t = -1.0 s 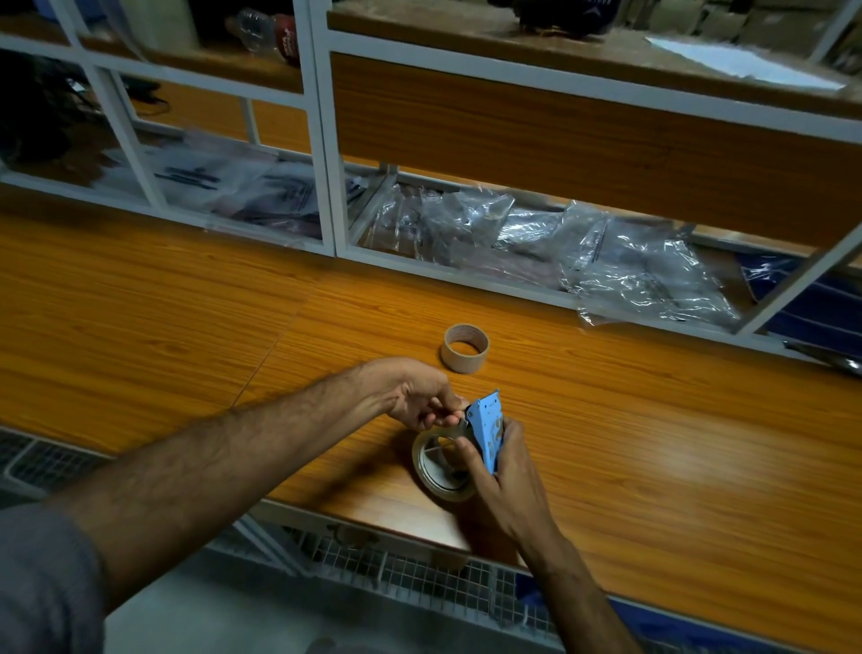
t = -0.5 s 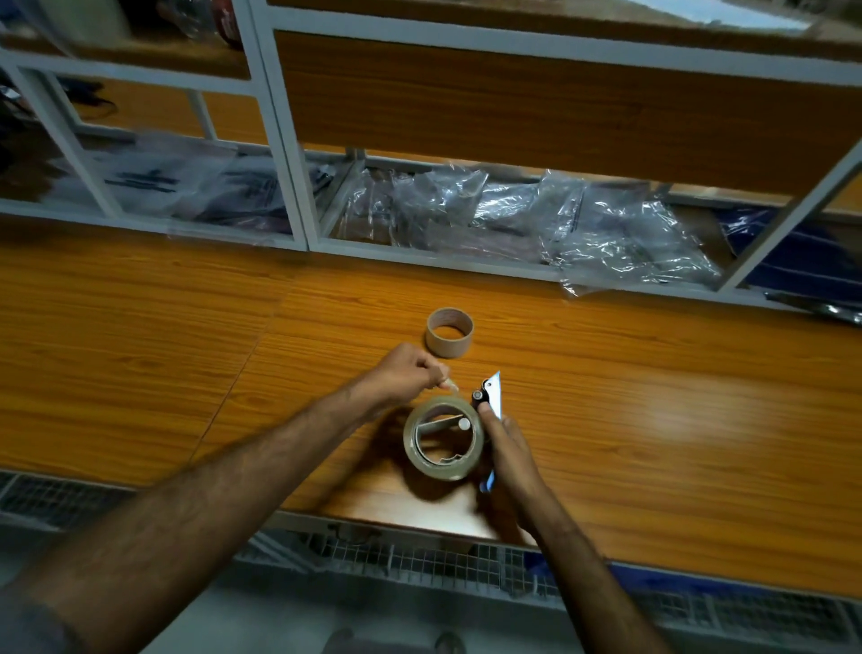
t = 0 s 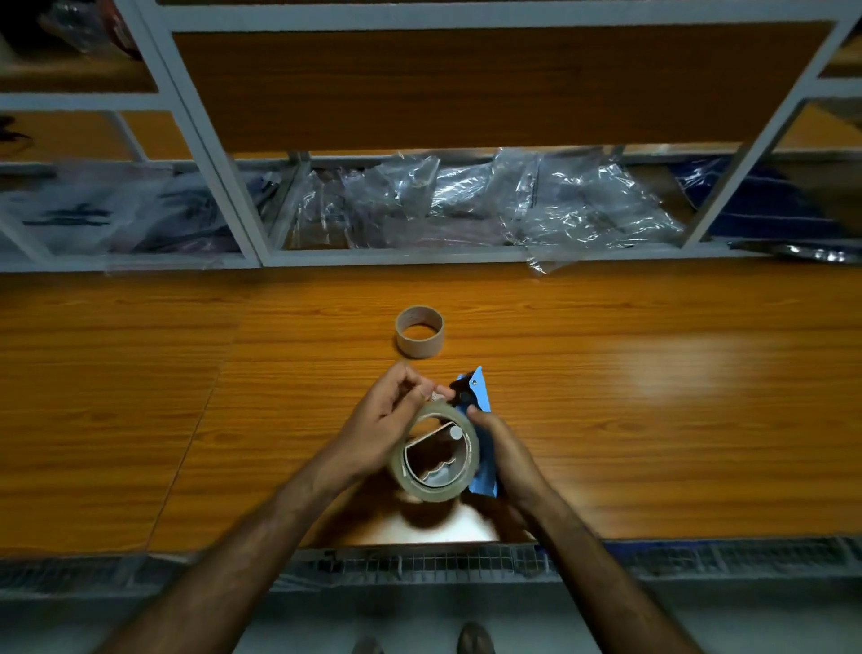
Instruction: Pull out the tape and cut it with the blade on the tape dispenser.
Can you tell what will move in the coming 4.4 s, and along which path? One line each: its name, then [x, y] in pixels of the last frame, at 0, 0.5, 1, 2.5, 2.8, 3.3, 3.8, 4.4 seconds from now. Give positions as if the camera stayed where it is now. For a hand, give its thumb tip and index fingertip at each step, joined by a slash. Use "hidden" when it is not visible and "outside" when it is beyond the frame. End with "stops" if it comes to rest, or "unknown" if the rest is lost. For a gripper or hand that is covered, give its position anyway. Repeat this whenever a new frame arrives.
blue tape dispenser with tape roll: [450, 442] [460, 440] [450, 453] [438, 458] [447, 456] stops
left hand: [426, 386]/[430, 392] [420, 391]/[430, 393] [428, 398]/[435, 404] [439, 391]/[444, 402] [427, 416]/[439, 421] [436, 406]/[438, 410] [433, 409]/[440, 411] [446, 406]/[452, 407]
right hand: [461, 404]/[444, 429] [474, 407]/[453, 407] [467, 420]/[455, 406] [434, 444]/[462, 424] [440, 454]/[474, 425] [443, 442]/[475, 427] [449, 433]/[475, 421] [458, 422]/[473, 413]

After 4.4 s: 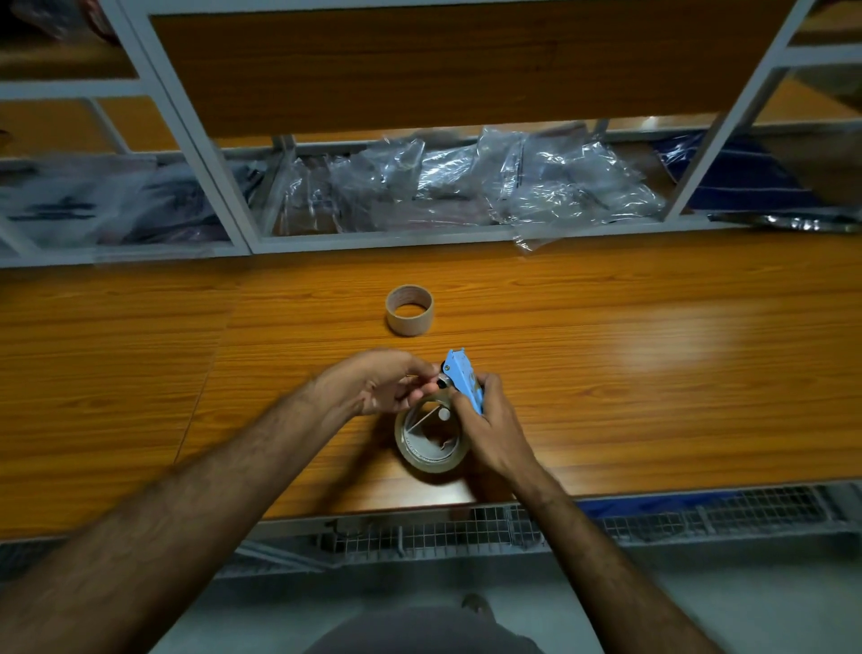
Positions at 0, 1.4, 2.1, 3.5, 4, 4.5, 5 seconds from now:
blue tape dispenser with tape roll: [442, 417] [431, 412] [432, 419] [410, 374] [416, 378] [426, 385] [428, 381]
left hand: [436, 374]/[441, 375] [424, 366]/[430, 378] [427, 367]/[437, 377] [365, 278]/[375, 292] [431, 298]/[424, 310] [452, 346]/[450, 325] [400, 359]/[376, 338]
right hand: [448, 388]/[463, 381] [441, 395]/[457, 379] [442, 401]/[456, 388] [401, 380]/[428, 347] [402, 378]/[434, 353] [422, 373]/[443, 354] [441, 359]/[452, 351]

